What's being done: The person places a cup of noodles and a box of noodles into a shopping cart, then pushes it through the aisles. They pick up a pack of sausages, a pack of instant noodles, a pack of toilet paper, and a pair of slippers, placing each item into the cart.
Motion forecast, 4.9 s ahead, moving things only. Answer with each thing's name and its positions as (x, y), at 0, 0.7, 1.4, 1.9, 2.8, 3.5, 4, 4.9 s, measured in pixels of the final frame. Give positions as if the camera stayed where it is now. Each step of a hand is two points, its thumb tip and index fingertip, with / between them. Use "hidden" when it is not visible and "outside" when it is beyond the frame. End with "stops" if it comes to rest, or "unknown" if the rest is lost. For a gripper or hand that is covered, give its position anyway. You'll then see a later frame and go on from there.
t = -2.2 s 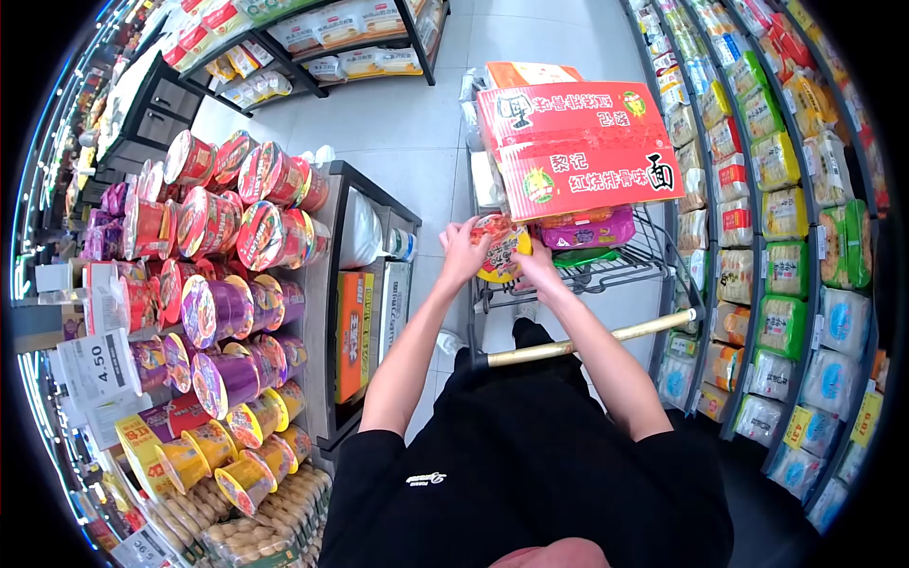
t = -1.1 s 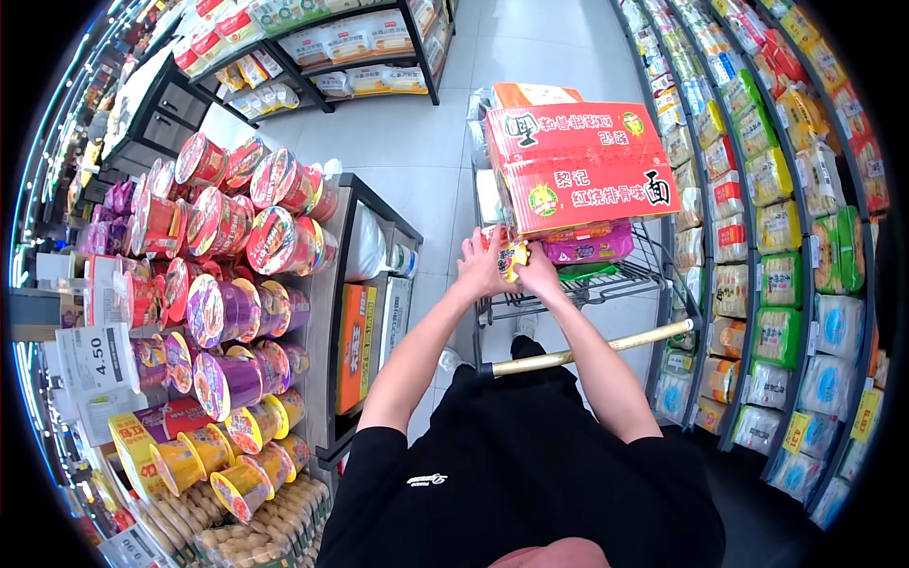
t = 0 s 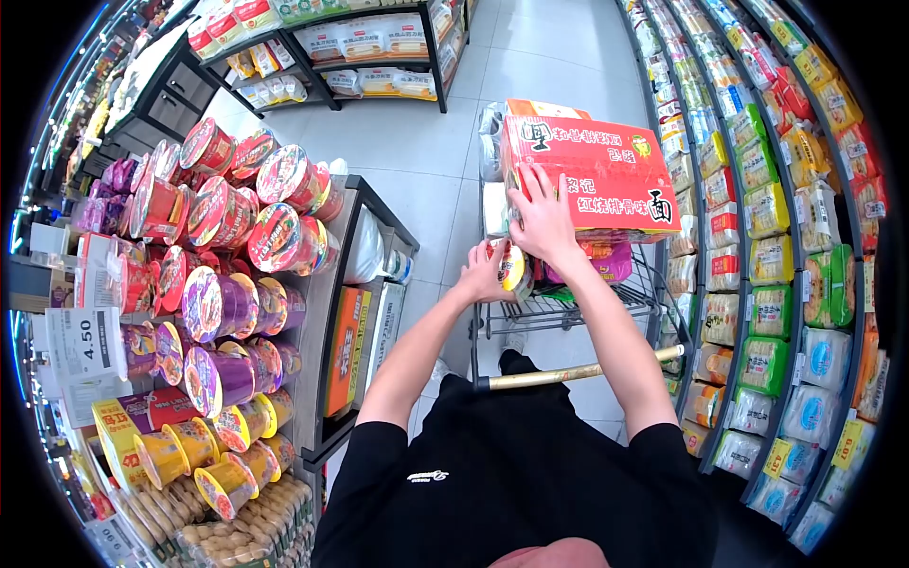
yellow noodle cup: (513, 268) (456, 291) (296, 383) (240, 450) (206, 433) stops
red noodle box: (591, 176) (592, 182) (588, 181) (589, 188) (589, 188) (589, 188) (589, 188) (616, 188)
left hand: (511, 303)/(503, 239) (421, 305)/(447, 282) (259, 428)/(270, 368) (264, 483)/(255, 445) (224, 437)/(186, 427) (298, 430)/(300, 427) (502, 241)/(492, 216) (558, 211)/(526, 179)
right hand: (518, 219)/(516, 193) (515, 232)/(513, 202) (473, 237)/(472, 195) (256, 464)/(215, 445) (248, 435)/(253, 421) (387, 401)/(383, 396) (694, 207)/(690, 203) (691, 214)/(681, 204)

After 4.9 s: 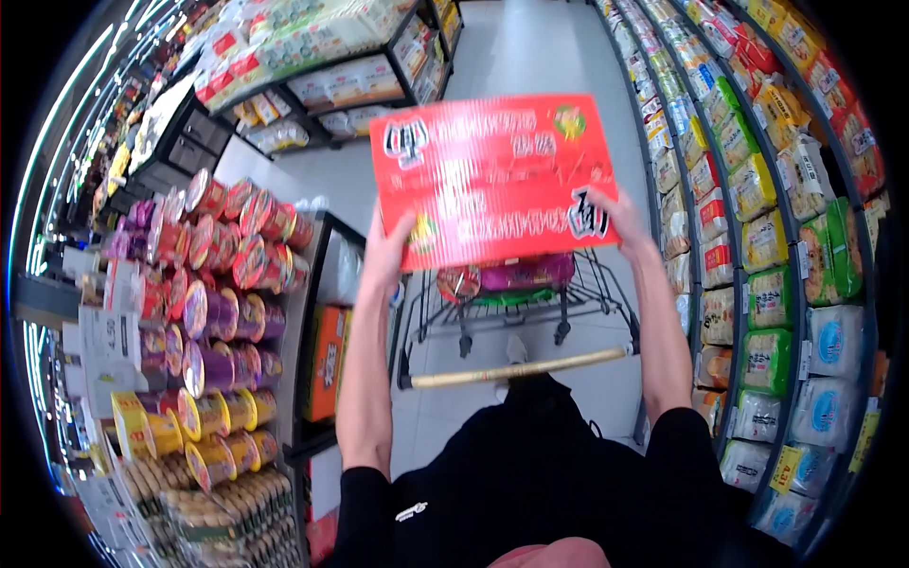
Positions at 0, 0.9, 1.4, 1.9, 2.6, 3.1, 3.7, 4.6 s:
red noodle box: (494, 182) (394, 262) (494, 124) (524, 234) (578, 262) (576, 270) (524, 243) (524, 243)
red noodle cup: (459, 283) (459, 283) (459, 283) (459, 283) (459, 283) (464, 278) (461, 280) (447, 263)
left hand: (412, 212)/(397, 192) (37, 277)/(46, 215) (379, 135)/(375, 117) (461, 255)/(427, 235) (448, 270)/(449, 265) (473, 285)/(446, 264) (466, 277)/(447, 262) (469, 288)/(438, 244)

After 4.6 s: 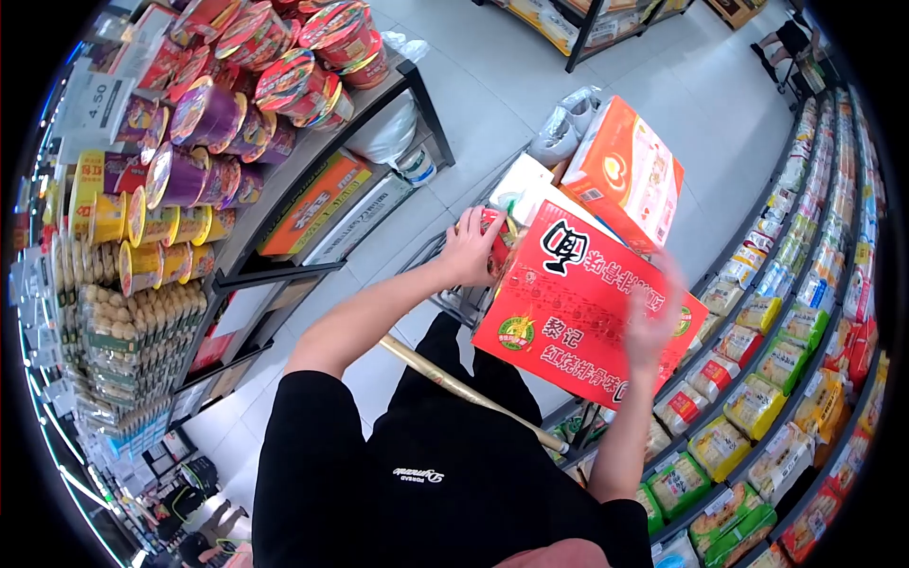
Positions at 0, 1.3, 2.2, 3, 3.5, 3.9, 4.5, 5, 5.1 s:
red noodle cup: (494, 239) (400, 249) (345, 355) (352, 424) (239, 163) (239, 63) (269, 66) (260, 67) (260, 67)
left hand: (493, 278)/(502, 213) (400, 299)/(375, 174) (337, 417)/(294, 309) (373, 459)/(319, 363) (259, 209)/(226, 169) (248, 113)/(230, 91) (259, 152)/(244, 126) (335, 329)/(338, 309) (380, 376)/(388, 350)
right hand: (637, 285)/(657, 255) (665, 383)/(679, 371) (403, 310)/(371, 291) (365, 456)/(406, 400) (257, 216)/(295, 126) (255, 104)/(285, 43) (276, 113)/(306, 61) (449, 362)/(450, 344) (514, 433)/(523, 422)

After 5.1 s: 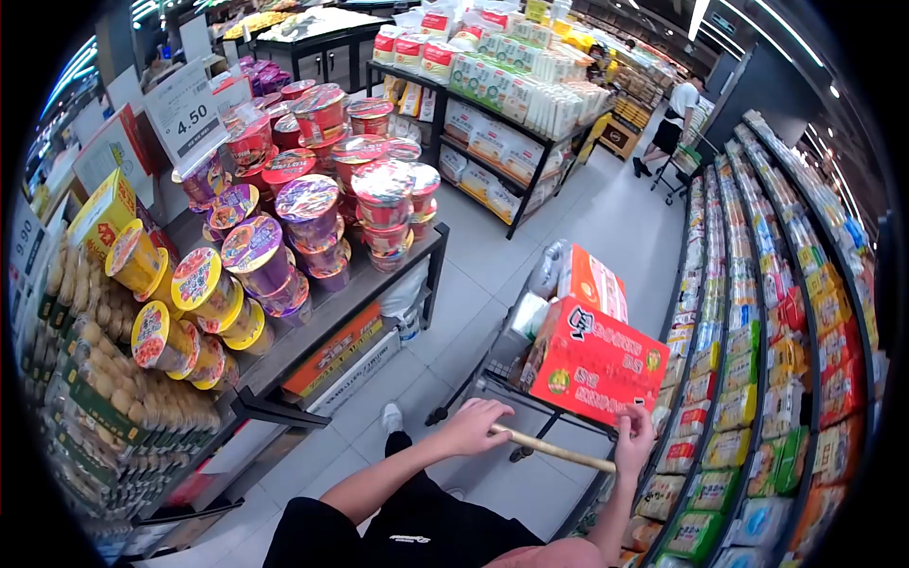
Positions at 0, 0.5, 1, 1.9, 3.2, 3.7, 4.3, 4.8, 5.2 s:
red noodle box: (598, 364) (599, 364) (610, 338) (612, 275) (554, 185) (517, 157) (481, 130) (454, 112) (429, 102)
metal shopping cart: (561, 366) (556, 362) (563, 346) (566, 309) (512, 227) (485, 198) (453, 174) (428, 160) (408, 146)
left hand: (508, 436)/(508, 416) (510, 445)/(480, 420) (543, 424)/(514, 412) (625, 356)/(609, 357) (573, 253)/(563, 256) (534, 216)/(525, 218) (489, 180)/(482, 181) (463, 159)/(456, 159) (436, 142)/(431, 143)
right hand: (625, 418)/(627, 407) (604, 465)/(609, 461) (637, 413)/(634, 421) (662, 316)/(660, 318) (601, 208)/(602, 218) (565, 177)/(567, 184) (527, 149)/(529, 154) (509, 136)/(506, 136) (481, 121)/(478, 123)

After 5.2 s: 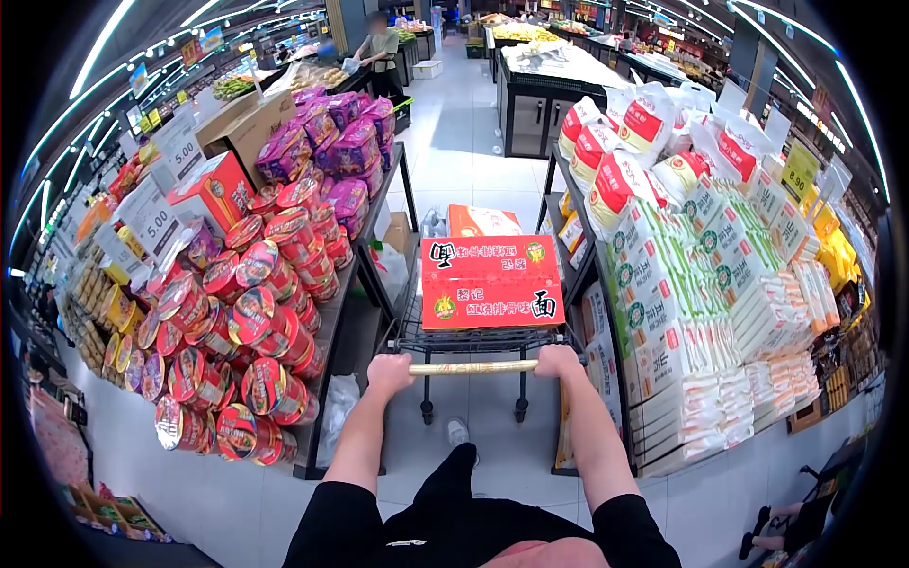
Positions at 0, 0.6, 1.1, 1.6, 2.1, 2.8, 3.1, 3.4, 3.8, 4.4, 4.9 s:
red noodle box: (491, 283) (485, 206) (485, 169) (488, 143) (485, 129) (476, 111) (470, 108) (462, 103) (451, 100) (427, 99) (408, 98)
metal shopping cart: (483, 305) (479, 224) (479, 183) (485, 154) (483, 138) (476, 118) (471, 115) (465, 109) (456, 106) (433, 105) (414, 103)
left hand: (413, 373)/(404, 370) (421, 274)/(416, 272) (429, 226)/(425, 223) (439, 187)/(437, 185) (447, 165)/(444, 164) (460, 144)/(454, 145) (462, 137)/(456, 139) (461, 130)/(457, 133) (456, 127)/(453, 128) (446, 119)/(444, 121) (433, 114)/(431, 114)
right hand: (542, 372)/(542, 367) (529, 274)/(529, 273) (522, 222)/(525, 223) (519, 182)/(521, 185) (519, 161)/(518, 163) (515, 134)/(514, 135) (509, 128)/(509, 129) (501, 119)/(501, 119) (490, 113)/(489, 114) (466, 105)/(465, 105) (442, 102)/(442, 102)

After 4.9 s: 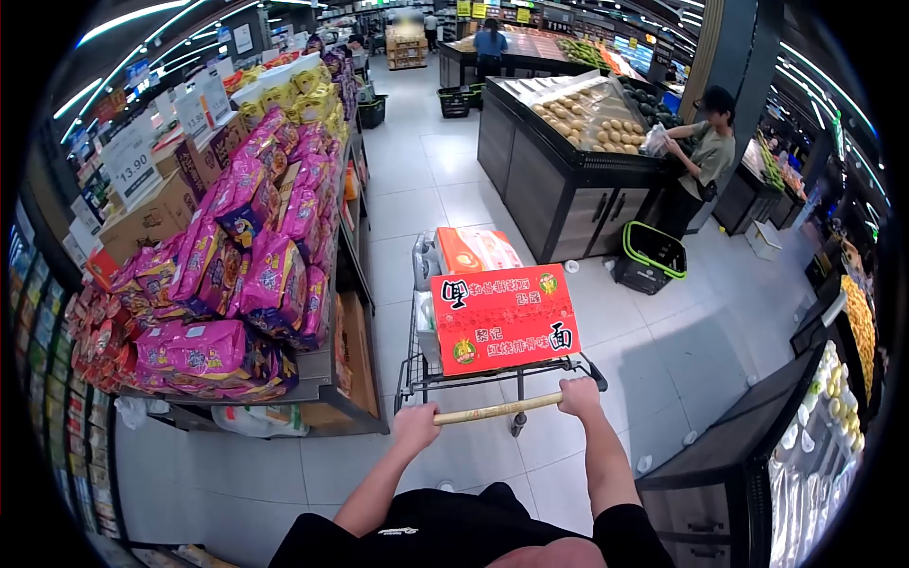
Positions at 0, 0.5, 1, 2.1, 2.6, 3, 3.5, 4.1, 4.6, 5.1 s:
red noodle box: (506, 319) (502, 266) (496, 244) (443, 182) (431, 161) (428, 150) (428, 140) (424, 129) (421, 121) (425, 115)
metal shopping cart: (493, 345) (499, 288) (495, 266) (442, 198) (430, 175) (428, 162) (429, 150) (423, 140) (420, 130) (424, 123)
left hand: (436, 421)/(434, 417) (455, 365)/(455, 363) (455, 339)/(453, 338) (410, 251)/(407, 246) (399, 217)/(397, 213) (395, 200)/(394, 196) (399, 185)/(398, 180) (402, 168)/(400, 164) (398, 153)/(397, 149) (397, 142)/(397, 140)
right hand: (563, 398)/(566, 395) (561, 328)/(563, 325) (556, 302)/(558, 299) (499, 224)/(501, 221) (481, 197)/(482, 194) (473, 182)/(474, 179) (470, 166)/(471, 163) (465, 152)/(466, 150) (459, 143)/(460, 141) (456, 136)/(456, 135)

